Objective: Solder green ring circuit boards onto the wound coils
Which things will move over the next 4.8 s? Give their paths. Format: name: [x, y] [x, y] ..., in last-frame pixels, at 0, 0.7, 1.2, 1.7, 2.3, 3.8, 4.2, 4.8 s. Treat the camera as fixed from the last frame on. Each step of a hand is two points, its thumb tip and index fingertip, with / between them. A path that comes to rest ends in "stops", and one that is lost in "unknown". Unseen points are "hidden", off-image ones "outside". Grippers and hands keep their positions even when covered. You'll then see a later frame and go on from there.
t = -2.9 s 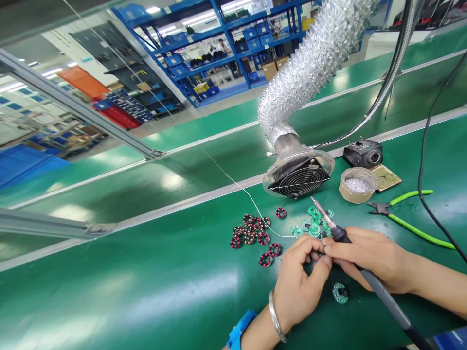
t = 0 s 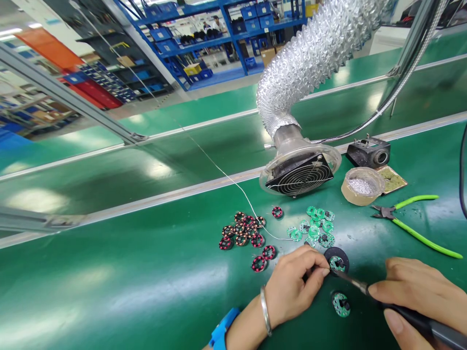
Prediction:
soldering iron: [409, 315] [408, 311] [411, 307] [364, 274] [362, 279] [412, 284] [405, 285] [366, 270]
left hand: [324, 269]/[328, 276] [324, 270]/[328, 276] [323, 270]/[329, 276] [326, 277]/[331, 278] [328, 274]/[324, 274] [327, 273]/[327, 276] [327, 273]/[326, 276] [336, 278]/[336, 262]
right hand: [392, 306]/[374, 301] [390, 300]/[371, 296] [395, 296]/[375, 290] [347, 261]/[326, 263] [350, 272]/[327, 271] [388, 284]/[369, 267] [383, 282]/[364, 271] [347, 263]/[332, 259]

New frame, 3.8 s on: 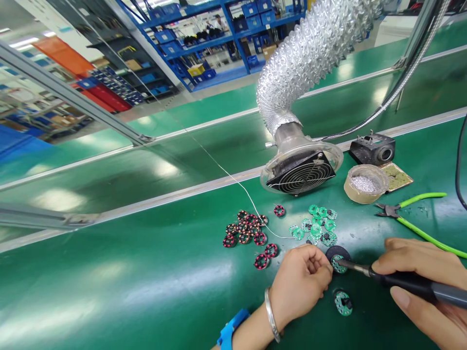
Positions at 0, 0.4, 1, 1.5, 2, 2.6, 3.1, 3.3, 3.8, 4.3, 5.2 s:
soldering iron: [416, 285] [408, 286] [368, 270] [367, 279] [368, 282] [376, 277] [406, 291] [405, 292] [414, 290] [364, 274] [373, 264]
left hand: [330, 272]/[329, 274] [330, 272]/[329, 274] [338, 277]/[338, 261] [330, 270]/[333, 278] [326, 271]/[327, 279] [326, 266]/[327, 277] [324, 270]/[328, 278] [324, 271]/[328, 279] [325, 271]/[328, 279] [327, 270]/[328, 276] [336, 274]/[338, 273]
right hand: [391, 284]/[371, 267] [386, 282]/[366, 271] [349, 262]/[334, 257] [350, 268]/[331, 267] [351, 273]/[329, 270] [360, 273]/[338, 262] [384, 286]/[365, 283] [385, 283]/[365, 284] [391, 286]/[371, 277] [349, 268]/[331, 263] [353, 268]/[341, 258]

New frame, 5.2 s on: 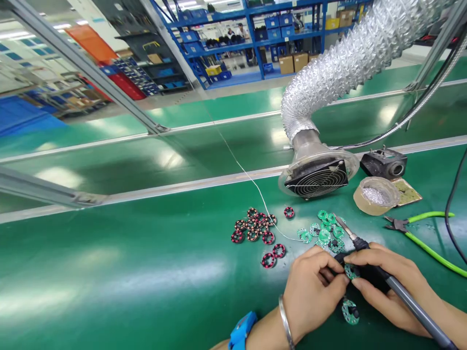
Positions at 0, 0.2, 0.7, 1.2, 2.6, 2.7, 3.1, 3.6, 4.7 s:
soldering iron: [384, 274] [384, 277] [380, 280] [381, 275] [368, 270] [367, 270] [384, 270] [390, 271] [363, 272]
coil with green ring board: [351, 270] [350, 272] [350, 268] [357, 299] [233, 168] stops
red and black wound coil: [279, 251] [279, 251] [279, 251] [279, 251] [279, 251] [279, 251] [326, 265] [350, 269] [345, 269]
left hand: [344, 282]/[346, 280] [341, 279]/[342, 275] [344, 282]/[351, 284] [337, 313]/[336, 309] [259, 225]/[254, 215] [276, 270]/[278, 245] [330, 277]/[330, 263] [350, 280]/[355, 265] [318, 268]/[327, 276]
right hand: [362, 277]/[352, 265] [360, 278]/[349, 265] [360, 279]/[345, 266] [370, 268]/[352, 260] unknown

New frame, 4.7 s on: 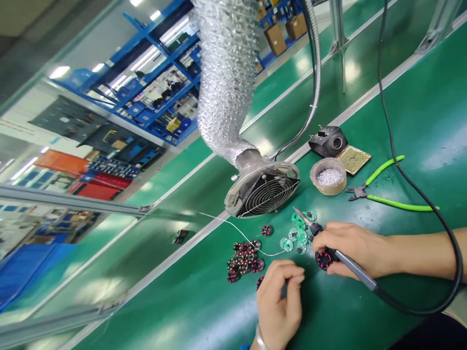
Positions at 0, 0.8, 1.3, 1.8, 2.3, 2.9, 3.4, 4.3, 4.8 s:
soldering iron: [338, 254] [336, 254] [337, 254] [329, 241] [338, 233] [346, 237] [341, 267] [337, 263] [338, 259]
green ring circuit board: hidden hidden hidden hidden hidden [331, 240] [330, 247] [327, 260] [327, 259]
left hand: [295, 273]/[303, 276] [309, 269]/[318, 267] [307, 259]/[312, 257] [297, 261]/[302, 263] [327, 269]/[321, 249] [329, 270]/[324, 255] [327, 267]/[322, 269] [314, 268]/[317, 276] [328, 276]/[322, 272]
right hand: [333, 265]/[317, 255] [336, 266]/[315, 257] [339, 263]/[317, 257] [323, 243]/[308, 242] [324, 231]/[314, 234] [339, 243]/[321, 240] [330, 264]/[308, 264] [332, 262]/[301, 263] [335, 260]/[306, 265]

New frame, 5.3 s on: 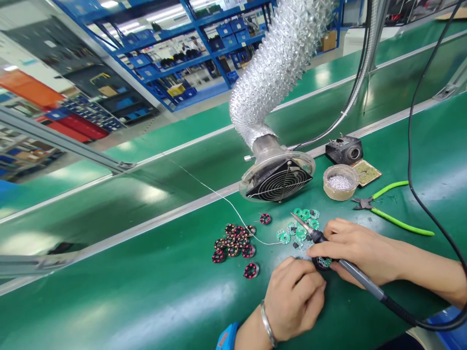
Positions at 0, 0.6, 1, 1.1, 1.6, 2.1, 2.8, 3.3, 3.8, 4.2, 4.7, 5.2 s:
soldering iron: [341, 261] [343, 256] [347, 262] [349, 265] [350, 266] [360, 258] [393, 238] [379, 306] [373, 303] [374, 304] [342, 260] [344, 260]
left hand: [319, 284]/[325, 285] [304, 272]/[309, 269] [316, 266]/[320, 273] [315, 266]/[319, 274] [315, 264]/[320, 267] [314, 262]/[319, 267] [311, 268]/[318, 270] [311, 270]/[319, 272] [311, 270]/[319, 271] [312, 270]/[319, 270] [310, 270]/[319, 269] [318, 271]/[320, 275]
right hand: [339, 260]/[311, 256] [336, 260]/[312, 251] [336, 260]/[315, 259] [335, 263]/[316, 263] [333, 259]/[314, 259] [337, 251]/[323, 249] [372, 236]/[360, 218] [367, 297]/[351, 299] [363, 296]/[347, 297] [363, 298]/[346, 298] [327, 258]/[312, 258] [327, 258]/[314, 260]

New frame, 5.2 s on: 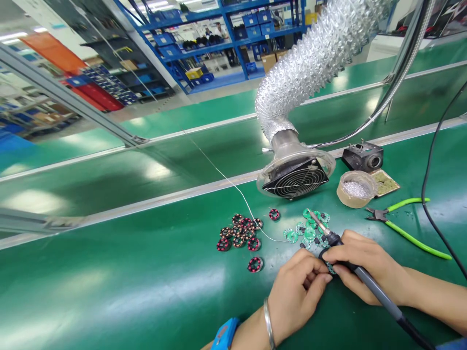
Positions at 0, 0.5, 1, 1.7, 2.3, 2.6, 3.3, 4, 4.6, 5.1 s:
soldering iron: [358, 269] [359, 281] [399, 284] [392, 289] [393, 259] [365, 267] [360, 278] [374, 276] [391, 289] [401, 283]
left hand: [325, 275]/[327, 280] [329, 272]/[322, 278] [326, 274]/[323, 277] [325, 274]/[323, 279] [334, 288]/[325, 266] [339, 279]/[335, 266] [329, 272]/[323, 279] [323, 273]/[321, 280] stops
right hand: [339, 264]/[325, 264] [342, 272]/[325, 275] [377, 287]/[354, 273] [373, 290]/[360, 294] [370, 258]/[358, 242] [342, 262]/[333, 258] [341, 271]/[328, 270] [356, 276]/[334, 257] [374, 293]/[359, 292] [385, 282]/[368, 277]

